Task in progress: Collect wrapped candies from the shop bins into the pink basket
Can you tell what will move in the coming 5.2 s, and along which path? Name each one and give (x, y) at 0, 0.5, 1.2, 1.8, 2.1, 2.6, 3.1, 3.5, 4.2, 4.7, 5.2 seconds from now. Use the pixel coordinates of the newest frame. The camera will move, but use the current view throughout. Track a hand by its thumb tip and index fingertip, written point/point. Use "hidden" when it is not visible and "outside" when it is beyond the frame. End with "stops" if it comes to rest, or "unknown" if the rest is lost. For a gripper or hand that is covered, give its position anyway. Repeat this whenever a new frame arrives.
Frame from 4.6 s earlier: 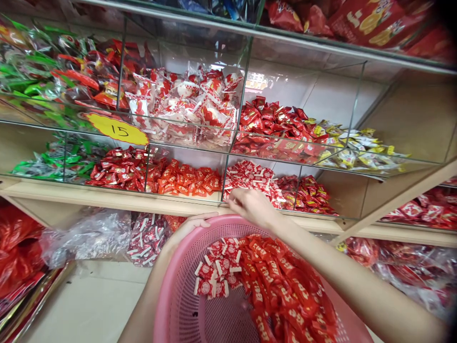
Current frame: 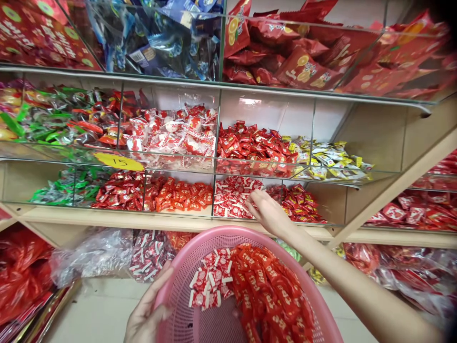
red and white wrapped candy: (249, 203) (224, 245) hidden hidden hidden hidden hidden hidden hidden hidden hidden
right hand: (248, 202)/(248, 207) (224, 240)/(225, 242) (251, 200)/(251, 201) (248, 200)/(249, 198) (251, 203)/(252, 199) (209, 280)/(209, 267) (201, 276)/(203, 261) (221, 212)/(222, 213) (232, 207)/(235, 215) (234, 246)/(233, 252) (223, 243)/(227, 242)

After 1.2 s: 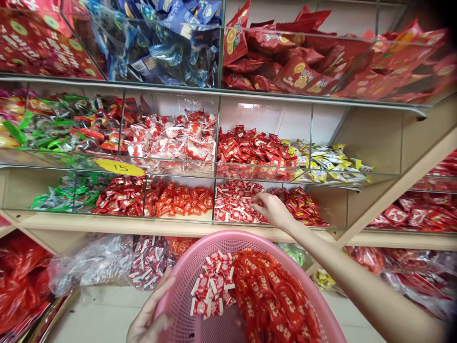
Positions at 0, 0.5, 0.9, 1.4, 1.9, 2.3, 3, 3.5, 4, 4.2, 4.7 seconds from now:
right hand: (252, 204)/(252, 205) (249, 204)/(250, 202) (252, 207)/(253, 203) (210, 287)/(210, 273) (202, 283)/(204, 267) (222, 216)/(223, 217) (233, 212)/(236, 219) (236, 252)/(235, 257) (225, 248)/(228, 248) (235, 216)/(234, 219) (241, 213)/(232, 216)

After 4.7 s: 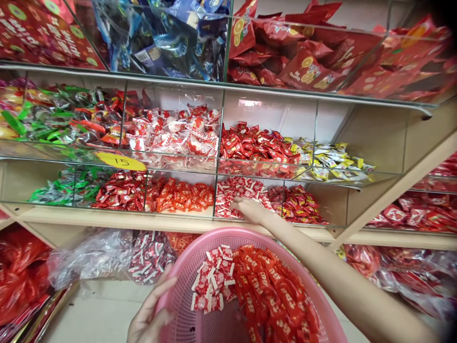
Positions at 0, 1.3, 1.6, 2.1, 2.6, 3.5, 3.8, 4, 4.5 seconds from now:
pink plastic basket: (244, 293) (247, 300) stops
red and white wrapped candy: hidden hidden hidden hidden hidden hidden (259, 206) (258, 206) (219, 241)
right hand: (242, 209)/(232, 212) (229, 274)/(225, 270) (221, 278)/(218, 271) (220, 283)/(216, 268) (214, 282)/(212, 264) (241, 210)/(244, 208) (252, 208)/(261, 207) (255, 209)/(258, 211) (222, 245)/(224, 248)

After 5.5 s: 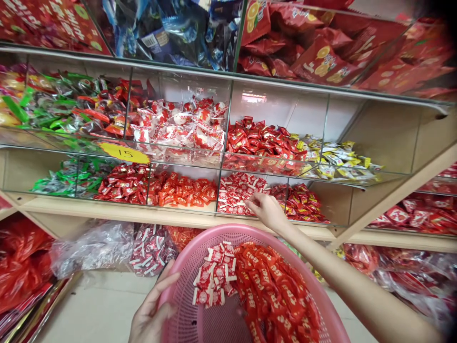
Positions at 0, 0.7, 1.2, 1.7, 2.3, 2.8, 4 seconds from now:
red and white wrapped candy: (250, 202) (254, 205) (222, 245) hidden hidden hidden hidden
right hand: (246, 201)/(249, 207) (252, 207)/(256, 208) (224, 249)/(224, 243) (245, 206)/(247, 211) (261, 204)/(265, 206) (236, 217)/(236, 221) (245, 207)/(245, 209)

